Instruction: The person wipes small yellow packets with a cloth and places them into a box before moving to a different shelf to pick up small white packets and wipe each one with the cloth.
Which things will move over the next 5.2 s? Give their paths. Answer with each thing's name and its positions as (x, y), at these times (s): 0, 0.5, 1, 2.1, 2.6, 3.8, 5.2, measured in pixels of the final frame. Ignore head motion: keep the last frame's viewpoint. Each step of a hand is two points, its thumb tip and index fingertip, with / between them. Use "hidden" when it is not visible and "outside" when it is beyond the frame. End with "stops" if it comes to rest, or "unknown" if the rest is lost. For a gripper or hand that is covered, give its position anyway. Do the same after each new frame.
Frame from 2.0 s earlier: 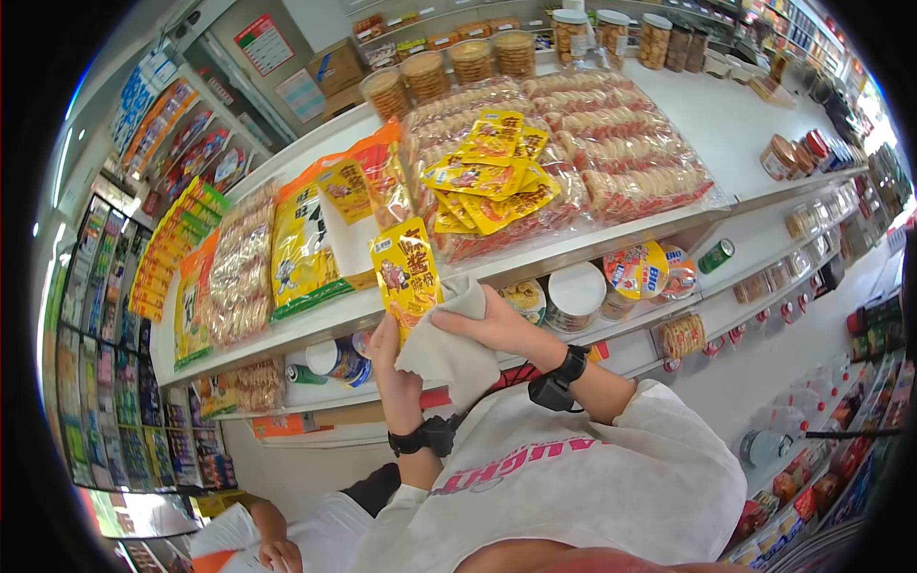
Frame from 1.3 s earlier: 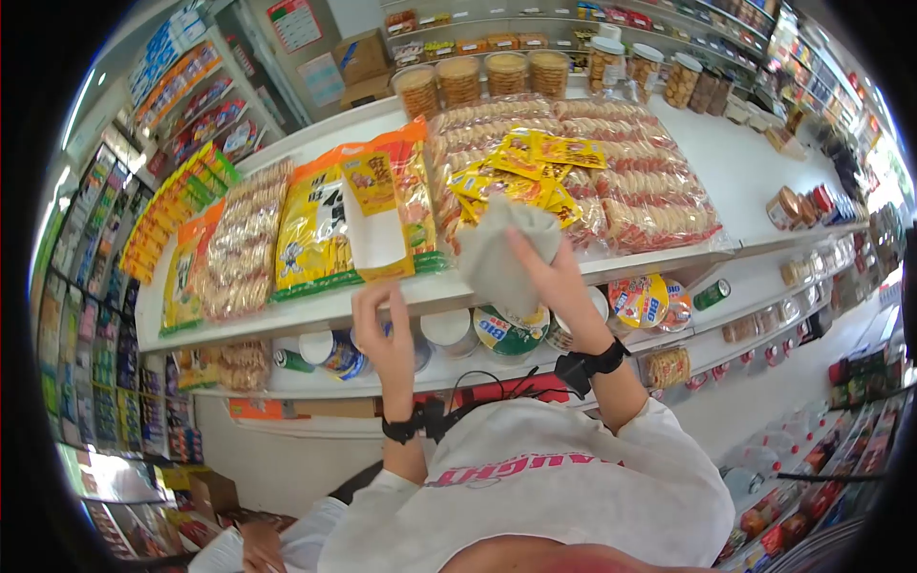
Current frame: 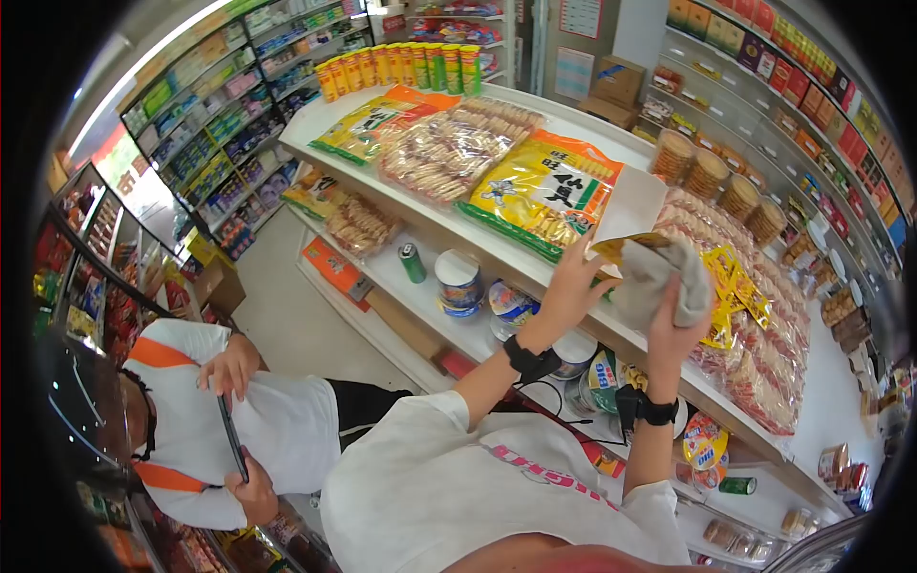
grey cloth: (662, 279) (650, 316) (586, 297) (603, 327) (632, 376) (576, 408) (789, 364)
stack of yellow snack packets: (625, 248) (584, 294) (579, 320) (580, 294) (616, 324) (557, 361) (536, 307)
left hand: (612, 287)/(607, 263) (576, 342)/(568, 263) (585, 337)/(591, 304) (597, 297)/(599, 286) (613, 316)/(619, 303) (554, 341)/(577, 347) (553, 284)/(560, 274)
right hand: (672, 276)/(684, 258) (667, 306)/(670, 291) (589, 322)/(616, 282) (596, 338)/(628, 299) (621, 353)/(620, 338) (553, 396)/(575, 370) (708, 327)/(718, 301)

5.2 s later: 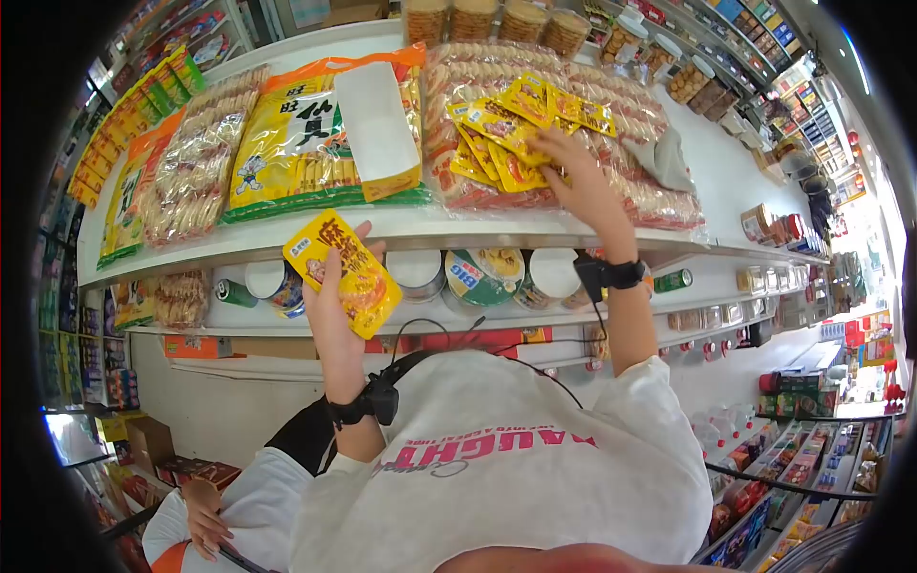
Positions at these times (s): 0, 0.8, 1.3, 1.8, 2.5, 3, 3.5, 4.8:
stack of yellow snack packets: (342, 272) (400, 251) (378, 255) (374, 251) (376, 274) (370, 270) (361, 278) (377, 266)
left hand: (333, 248)/(338, 225) (366, 222)/(409, 200) (361, 230)/(389, 211) (337, 232)/(378, 194) (354, 250)/(385, 228) (381, 266)/(367, 225) (365, 266)/(351, 232) (362, 246)/(374, 220)
right hand: (546, 171)/(543, 138) (491, 221)/(483, 185) (535, 174)/(529, 147) (431, 287)/(402, 273) (556, 129)/(551, 101) (435, 304)/(410, 255) (551, 122)/(568, 109) (555, 179)/(579, 141)

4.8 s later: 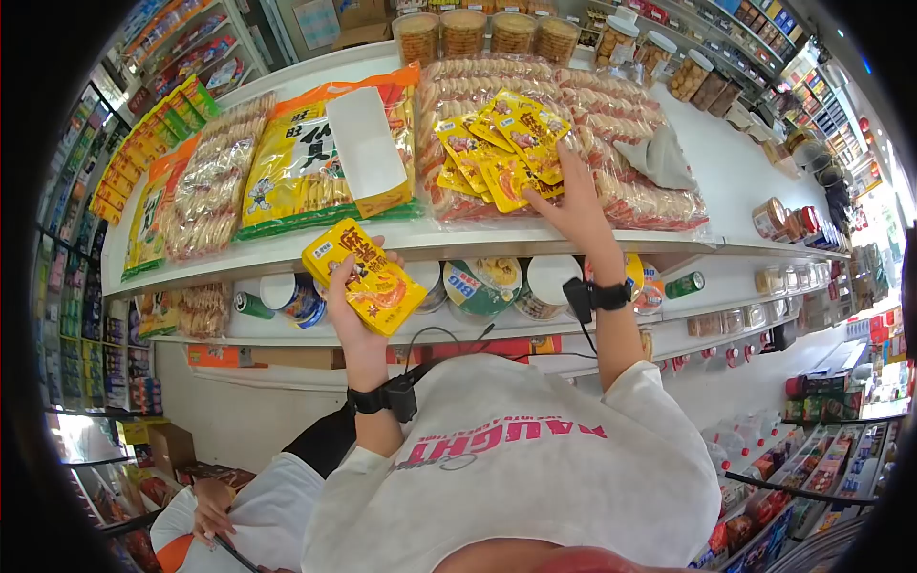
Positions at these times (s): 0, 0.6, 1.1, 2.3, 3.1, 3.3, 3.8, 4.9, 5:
stack of yellow snack packets: (364, 276) (372, 268) (348, 283) (390, 259) (341, 200) (369, 156) (364, 113) (358, 103) (359, 105)
left hand: (348, 258)/(362, 234) (347, 258)/(377, 231) (336, 281)/(343, 243) (410, 281)/(353, 230) (372, 227)/(332, 188) (360, 174)/(333, 131) (362, 132)/(340, 100) (364, 137)/(345, 98) (363, 136)/(349, 106)
right hand: (537, 186)/(558, 146) (421, 303)/(394, 269) (537, 219)/(520, 185) (412, 263)/(383, 265) (388, 216)/(366, 171) (376, 167)/(355, 123) (371, 127)/(370, 93) (384, 130)/(390, 93) (391, 126)/(389, 92)

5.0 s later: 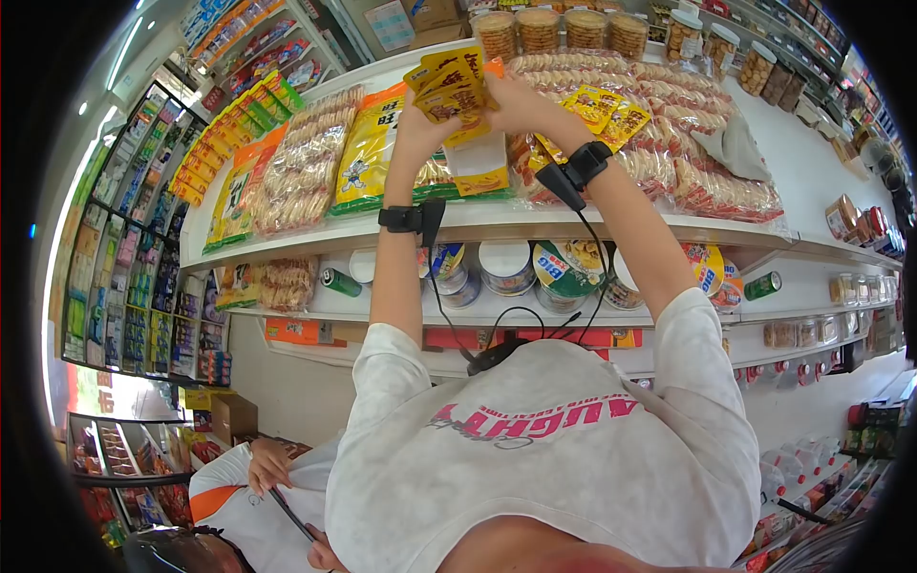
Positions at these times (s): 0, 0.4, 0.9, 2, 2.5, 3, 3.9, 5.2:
yellow cardboard display box: (476, 158) (476, 158) (466, 140) (472, 156) (476, 148) (479, 144) (480, 136) (476, 136)
stack of yellow snack packets: (451, 92) (460, 85) (459, 115) (458, 119) (470, 136) (467, 129) (471, 121) (469, 113)
left hand: (457, 119)/(442, 92) (474, 114)/(448, 84) (462, 115)/(429, 83) (469, 160)/(444, 141) (477, 160)/(454, 127) (455, 156)/(448, 147) (461, 149)/(451, 143) (477, 154)/(456, 139)
right hand: (483, 111)/(478, 81) (461, 100)/(470, 86) (474, 114)/(485, 97) (447, 110)/(458, 90) (468, 124)/(469, 98) (480, 123)/(471, 94) (477, 95)/(477, 69) (483, 103)/(487, 92)

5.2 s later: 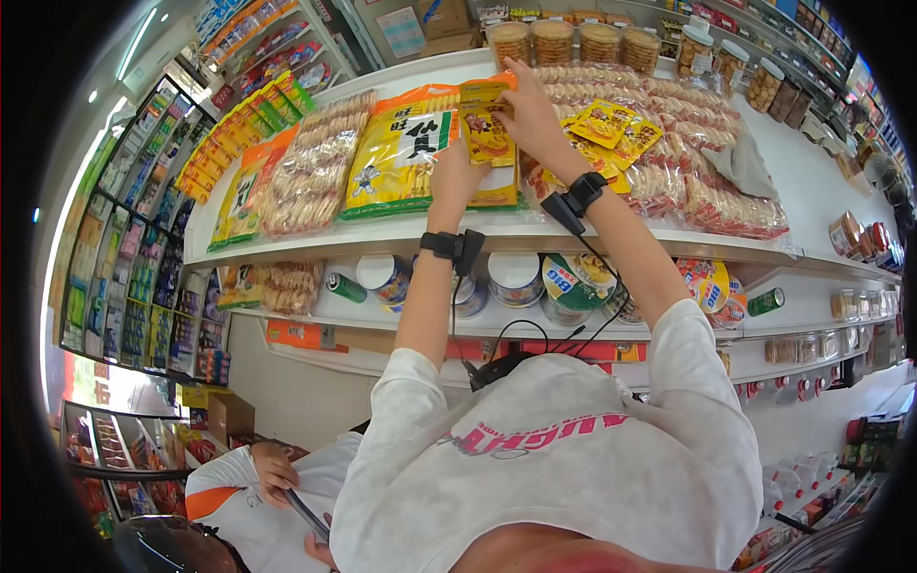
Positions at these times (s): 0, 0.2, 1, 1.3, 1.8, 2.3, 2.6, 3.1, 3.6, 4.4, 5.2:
stack of yellow snack packets: hidden hidden hidden hidden hidden hidden hidden (613, 116) (452, 243) (386, 292) (382, 303)
left hand: (490, 164)/(470, 149) (488, 158)/(468, 150) (491, 162)/(469, 151) (491, 164)/(471, 151) (484, 144)/(456, 116) (516, 166)/(502, 177) (512, 169)/(502, 180) (513, 173)/(513, 167) (445, 229)/(458, 209) (380, 272)/(390, 255) (352, 293)/(388, 270)
right hand: (499, 113)/(503, 103) (495, 108)/(502, 107) (486, 119)/(489, 99) (502, 115)/(490, 83) (501, 110)/(500, 85) (494, 116)/(498, 86) (562, 93)/(574, 75) (625, 123)/(622, 113) (595, 178)/(601, 146) (478, 301)/(454, 274) (623, 176)/(629, 176)

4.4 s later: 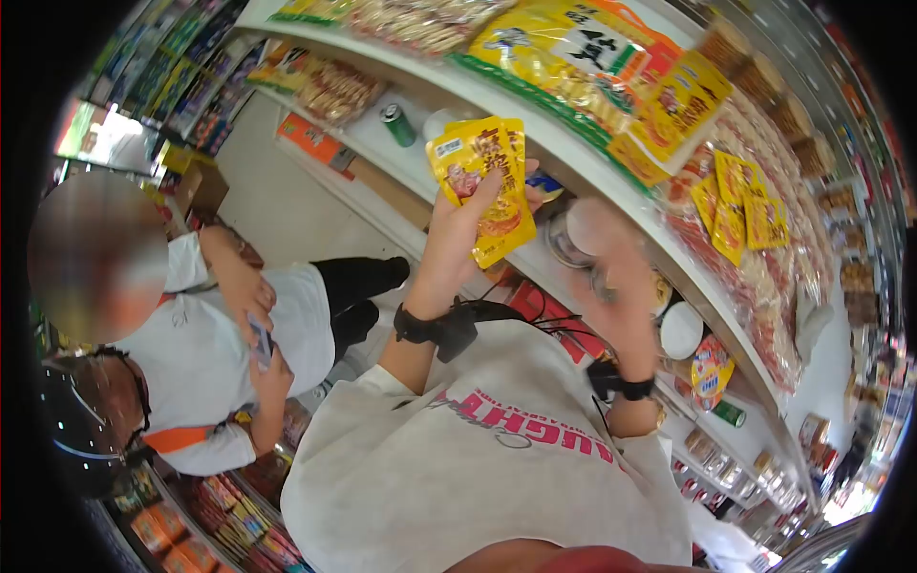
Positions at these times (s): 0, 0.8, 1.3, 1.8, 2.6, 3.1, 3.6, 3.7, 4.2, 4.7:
stack of yellow snack packets: (484, 189) (466, 195) (513, 193) (521, 194) (507, 199) (494, 202) (535, 217) (534, 209) (597, 231) (646, 246)
yellow snack packet: hidden hidden (743, 191) (743, 191) (741, 194) (758, 213) hidden hidden hidden hidden
left hand: (498, 166)/(515, 150) (440, 162)/(494, 160) (526, 174)/(539, 165) (521, 159)/(555, 171) (497, 168)/(538, 161) (452, 157)/(529, 157) (540, 202)/(555, 182) (547, 204)/(544, 175) (605, 255)/(604, 219) (654, 281)/(653, 220)
right hand: (577, 271)/(580, 231) (769, 281)/(768, 280) (698, 237)/(732, 216) (785, 251)/(791, 239) (703, 210)/(748, 186) (753, 258)/(756, 234) (557, 302)/(587, 236) (595, 269)/(641, 214) (612, 271)/(621, 242) (621, 282)/(651, 249)

